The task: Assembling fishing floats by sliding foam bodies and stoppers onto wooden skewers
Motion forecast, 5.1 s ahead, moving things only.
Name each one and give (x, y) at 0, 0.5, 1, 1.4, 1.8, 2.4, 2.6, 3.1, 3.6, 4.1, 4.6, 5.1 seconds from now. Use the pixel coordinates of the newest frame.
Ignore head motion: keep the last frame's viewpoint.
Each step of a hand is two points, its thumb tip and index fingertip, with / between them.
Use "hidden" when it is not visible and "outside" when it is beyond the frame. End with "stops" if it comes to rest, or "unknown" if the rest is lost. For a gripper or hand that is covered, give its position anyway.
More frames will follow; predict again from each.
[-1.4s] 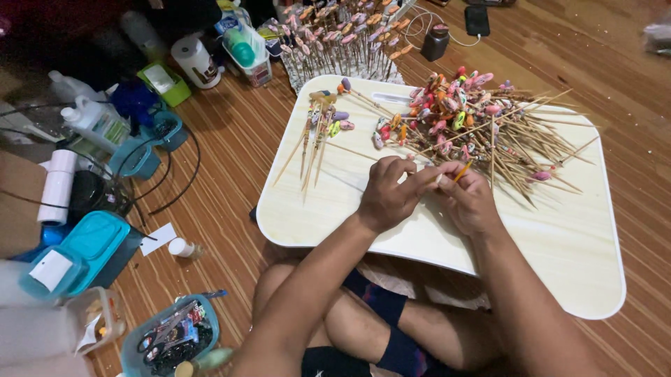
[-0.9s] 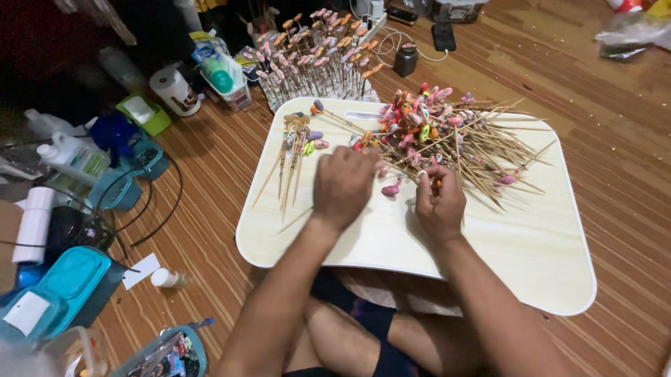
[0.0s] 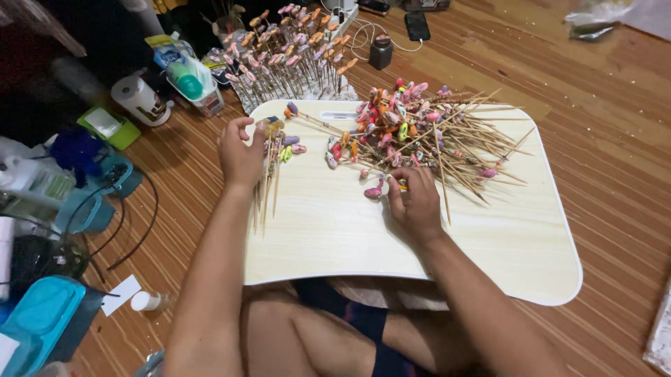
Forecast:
orange and white foam float body: (390, 178) (385, 178) (377, 186) (377, 186) (381, 195) (377, 180) stops
thin orange tool: (403, 187) (400, 188) (398, 191) (401, 190) (400, 189) (407, 187) (410, 194) (407, 195) (421, 190) (406, 194) (418, 192) (404, 192)
left hand: (262, 127)/(253, 125) (387, 191)/(380, 183) (381, 193)/(373, 185) (381, 192)/(374, 186) (380, 196)/(376, 189) (377, 188)/(375, 176) (374, 186)/(375, 179) (379, 189)/(380, 184) (373, 182)/(375, 179) (375, 187)/(376, 182) (374, 182)/(375, 178) (381, 190)/(379, 180)
right hand: (391, 179)/(392, 175) (389, 180)/(389, 176) (376, 187)/(377, 183) (377, 190)/(374, 189) (384, 194)/(381, 197) (383, 190)/(375, 186) (374, 195)/(377, 185) (373, 199)/(390, 167) (387, 185)/(390, 178) (372, 198)/(379, 177) (379, 189)/(388, 176) (379, 190)/(380, 174)

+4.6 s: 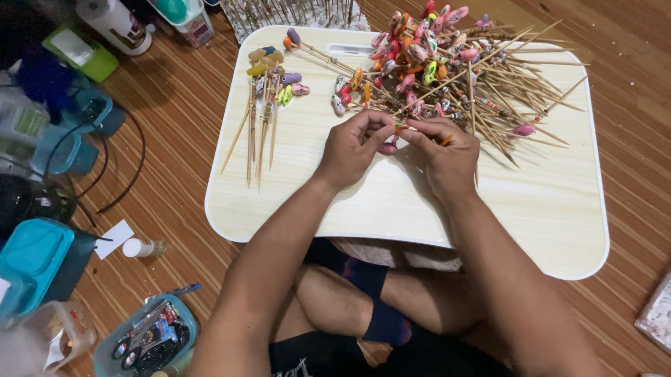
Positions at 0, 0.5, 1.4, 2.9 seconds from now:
thin orange tool: (446, 140) (429, 141) (441, 140) (438, 138)

